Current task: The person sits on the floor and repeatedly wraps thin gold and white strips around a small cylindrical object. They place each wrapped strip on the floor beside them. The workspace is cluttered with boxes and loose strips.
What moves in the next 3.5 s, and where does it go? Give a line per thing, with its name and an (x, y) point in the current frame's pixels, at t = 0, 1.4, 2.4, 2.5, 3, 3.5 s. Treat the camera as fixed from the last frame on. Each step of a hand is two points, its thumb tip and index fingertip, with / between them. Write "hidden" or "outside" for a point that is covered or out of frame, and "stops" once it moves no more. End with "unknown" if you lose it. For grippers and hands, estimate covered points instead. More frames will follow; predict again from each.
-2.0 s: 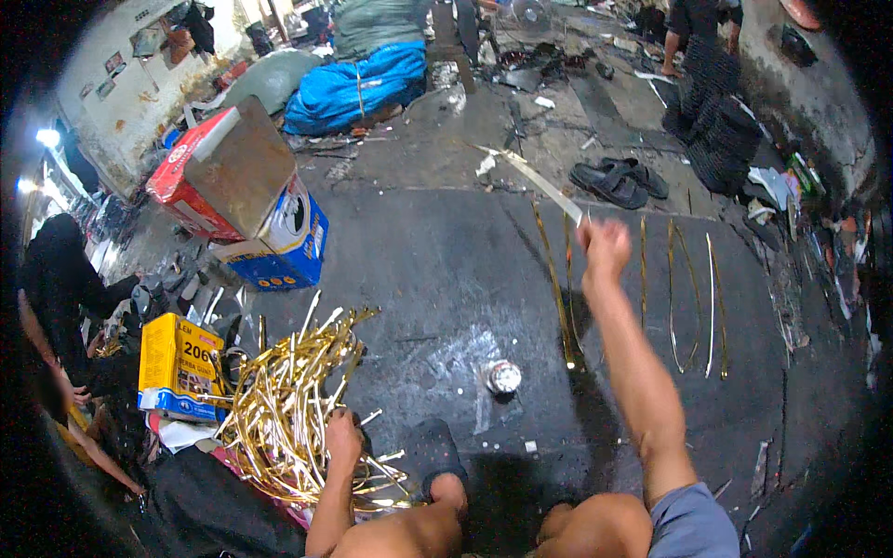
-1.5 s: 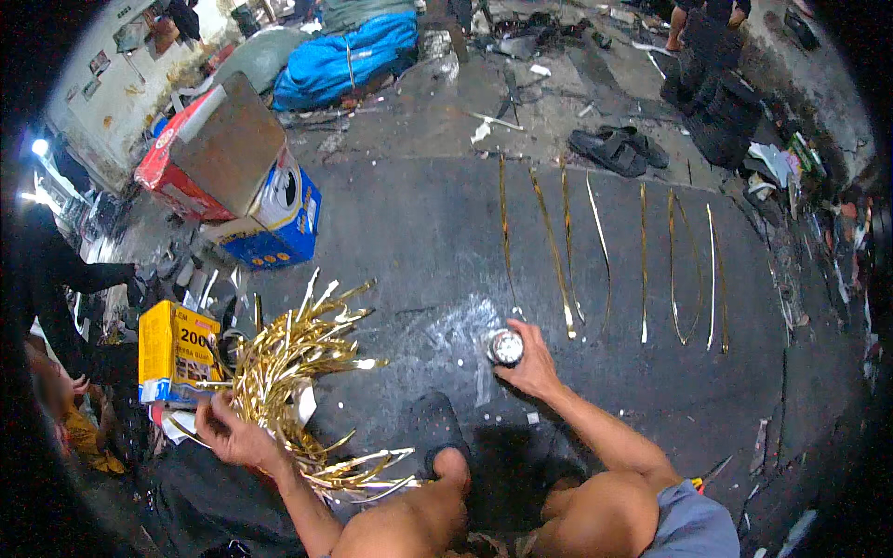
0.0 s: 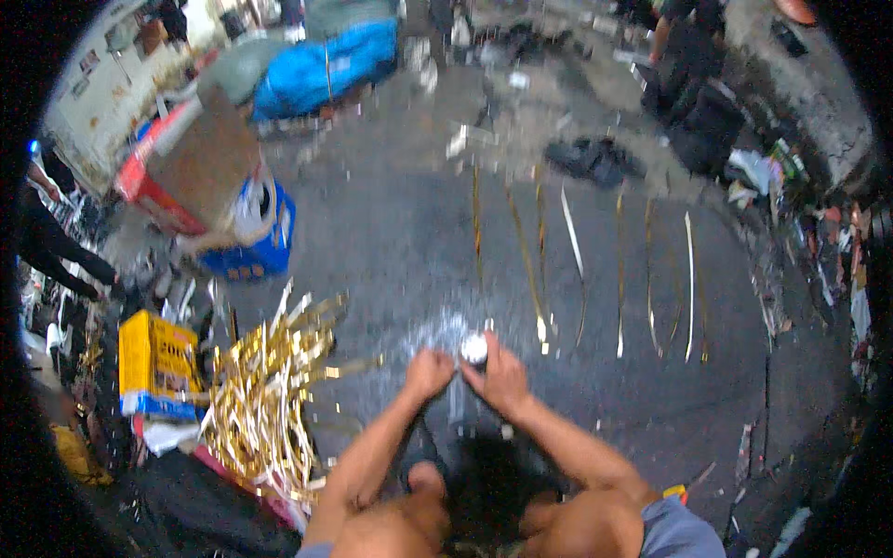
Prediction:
small cylindrical can with white top: (474, 352) (474, 354) (487, 351) (476, 357) (491, 337) (506, 334)
thin gold and white strip: (398, 360) (597, 223) (456, 252) stops
thin gold and white strip: hidden (334, 371) (363, 363) (358, 363) (432, 403) (450, 364)
left hand: (450, 362)/(445, 364) (463, 362)/(461, 328) (357, 372)/(355, 365) (351, 373)/(348, 367) (453, 373)/(460, 359) (444, 362)/(444, 362)
right hand: (463, 365)/(488, 331) (733, 226)/(726, 191) (495, 357)/(495, 328) (478, 374)/(483, 333) (476, 347)/(504, 322) (489, 347)/(520, 320)

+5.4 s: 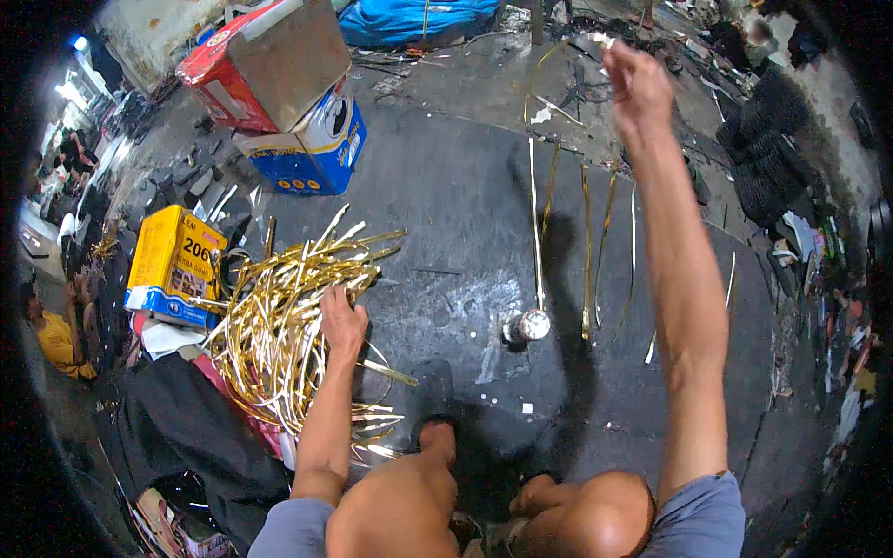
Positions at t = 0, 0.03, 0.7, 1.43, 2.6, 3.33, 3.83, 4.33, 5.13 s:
small cylindrical can with white top: (526, 328) (526, 328) (526, 323) (551, 303) (516, 316) (516, 315) (497, 322) (497, 322) (522, 307)
thin gold and white strip: (539, 67) (533, 64) (488, 208) stops
thin gold and white strip: hidden hidden (417, 286) (490, 338) (434, 333) (634, 280) (699, 156) (648, 292) (648, 286)
thin gold and white strip: hidden hidden hidden hidden hidden hidden hidden (393, 291) (459, 343)
left hand: (358, 307)/(347, 291) (348, 308)/(337, 292) (409, 299)/(407, 297) (481, 346)/(499, 329) (507, 329)/(519, 298) (503, 326)/(517, 299) (435, 311)/(411, 281) (401, 301)/(400, 300) (475, 335)/(488, 319)
right hand: (612, 47)/(612, 47) (601, 58)/(602, 56) (532, 335)/(534, 297) (536, 314)/(567, 300) (535, 319)/(539, 312) (748, 241)/(747, 237) (778, 192)/(778, 190) (617, 363)/(616, 363) (508, 314)/(539, 299)

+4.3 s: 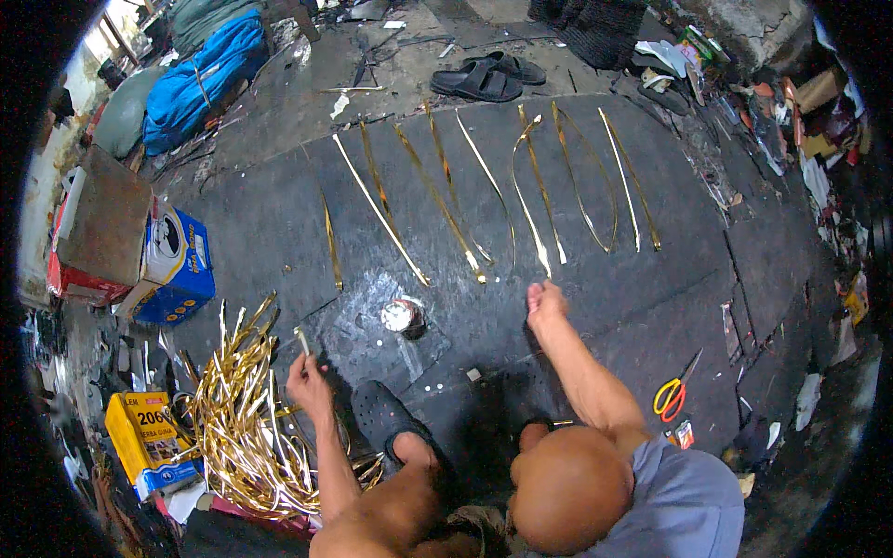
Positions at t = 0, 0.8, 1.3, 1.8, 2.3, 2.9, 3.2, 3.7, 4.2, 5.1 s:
small cylindrical can with white top: (403, 318) (407, 295) (429, 278) (414, 309) (410, 311) (415, 307) (423, 297) (419, 311) (410, 313) (448, 263)
thin gold and white strip: (306, 349) (376, 361) (400, 322) (348, 396) (350, 399) (403, 292) (360, 186) (348, 79) (382, 205) (382, 205)
thin gold and white strip: hidden hidden hidden hidden hidden (335, 382) (335, 382) (350, 340) (357, 383) (394, 327)
left hand: (310, 357)/(311, 355) (381, 348)/(385, 325) (397, 321)/(397, 321) (419, 325)/(404, 295) (405, 326)/(401, 300) (409, 321)/(400, 299) (414, 318)/(406, 291) (349, 348)/(345, 347) (360, 339)/(341, 322) (391, 333)/(394, 325)
right hand: (543, 281)/(542, 280) (387, 316)/(409, 283) (411, 304)/(431, 265) (420, 320)/(417, 283) (419, 296)/(428, 288) (529, 186)/(539, 177) (632, 41)/(602, 13) (472, 42)/(466, 39) (430, 324)/(431, 281) (432, 279)/(456, 250)

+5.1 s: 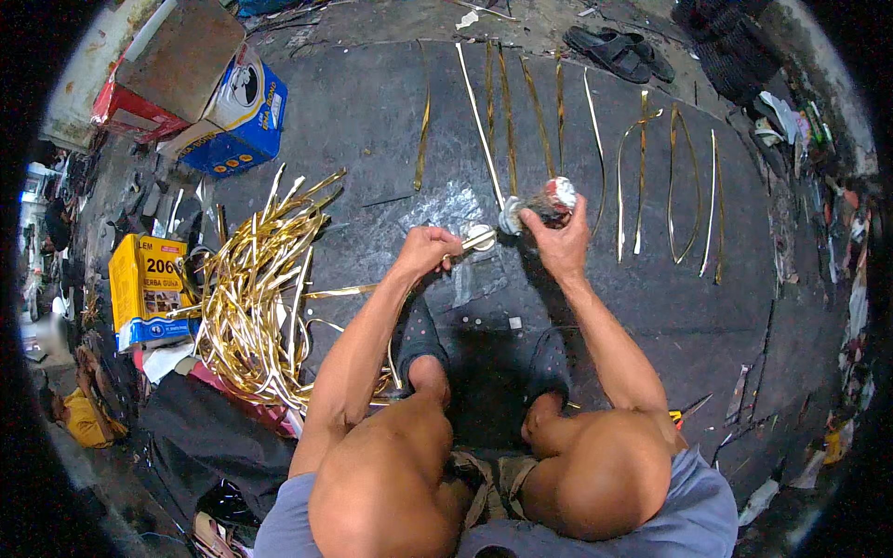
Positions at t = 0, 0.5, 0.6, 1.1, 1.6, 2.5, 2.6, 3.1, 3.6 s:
small cylindrical can with white top: (541, 204) (483, 230) (486, 230) (487, 229) (503, 224) (494, 233) (494, 235) (494, 215) (525, 210)
thin gold and white strip: (460, 246) (461, 247) (408, 286) (516, 211) (513, 44) (363, 134) stops
thin gold and white strip: (342, 292) (342, 292) (342, 292) (342, 292) (342, 292) (353, 282) (358, 276) (435, 273) (462, 245)
left hand: (456, 250)/(460, 244) (484, 247)/(480, 207) (483, 248)/(483, 209) (484, 243)/(486, 215) (496, 245)/(500, 208) (356, 296)/(355, 284) (361, 288)/(358, 279) (453, 260)/(467, 240) (458, 248)/(460, 250)
right hand: (523, 212)/(554, 195) (489, 250)/(497, 214) (501, 242)/(507, 211) (530, 201)/(542, 189) outside (514, 217)/(504, 196) (506, 259)/(494, 217) (482, 229)/(509, 203) (509, 223)/(536, 199)

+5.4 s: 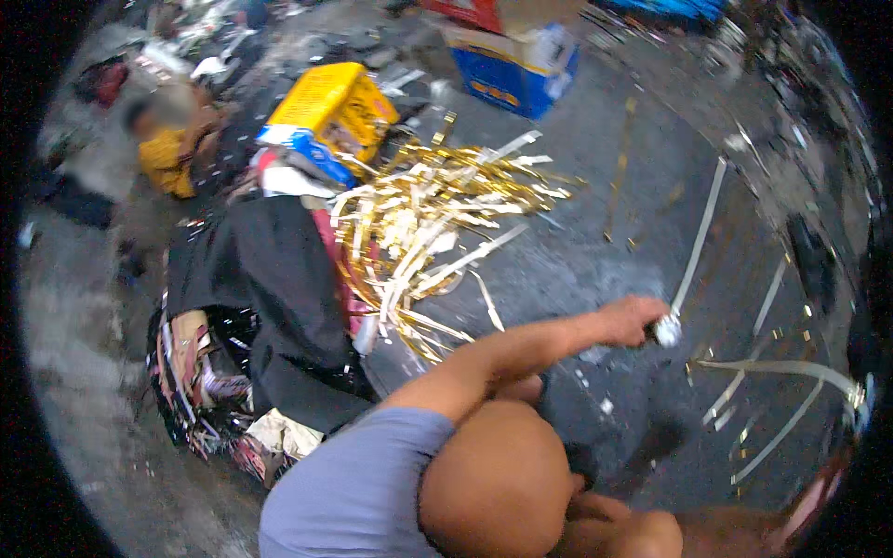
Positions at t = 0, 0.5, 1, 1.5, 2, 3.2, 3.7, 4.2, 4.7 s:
small cylindrical can with white top: (664, 329) (661, 329) (661, 329) (692, 326) (702, 348) (659, 323) (664, 326) (657, 327) (657, 327)
thin gold and white strip: hidden (504, 229) (511, 242) (586, 323) (573, 318) (691, 331) (814, 240) (775, 122) (695, 194)
thin gold and white strip: hidden hidden hidden hidden hidden hidden hidden (538, 198) (583, 239)
left hand: (639, 334)/(667, 315) (526, 240)/(517, 222) (525, 257)/(525, 256) (616, 316)/(626, 302) (619, 320)/(622, 319) (639, 327)/(662, 308) (644, 329)/(669, 309) (534, 193)/(534, 188) (574, 243)/(569, 239)

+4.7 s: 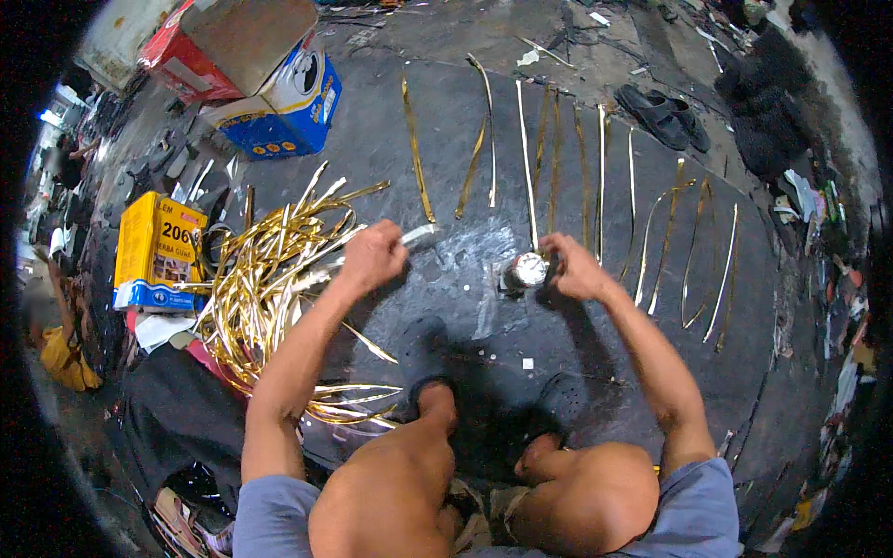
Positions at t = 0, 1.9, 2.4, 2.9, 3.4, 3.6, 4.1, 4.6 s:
small cylindrical can with white top: (523, 272) (521, 271) (517, 269) (523, 270) (510, 275) (510, 275) (513, 268) (539, 254)
thin gold and white strip: (405, 239) (431, 297) (602, 272) (664, 151) (659, 69) (589, 169) (582, 192) (582, 192)
thin gold and white strip: hidden (368, 326) (368, 326) (368, 326) (379, 307) (374, 309) (396, 322) (479, 329)
left hand: (398, 248)/(392, 246) (514, 289)/(519, 251) (511, 279)/(518, 253) (504, 287)/(514, 251) (426, 286)/(426, 275) (426, 276)/(418, 274) (478, 266)/(484, 251) (492, 293)/(504, 272)
right hand: (544, 277)/(542, 243) (532, 276)/(538, 265) (703, 253)/(714, 240) (835, 190)/(817, 142) (690, 93)/(687, 89) (610, 220)/(609, 220) (511, 289)/(528, 257) (526, 266)/(558, 246)

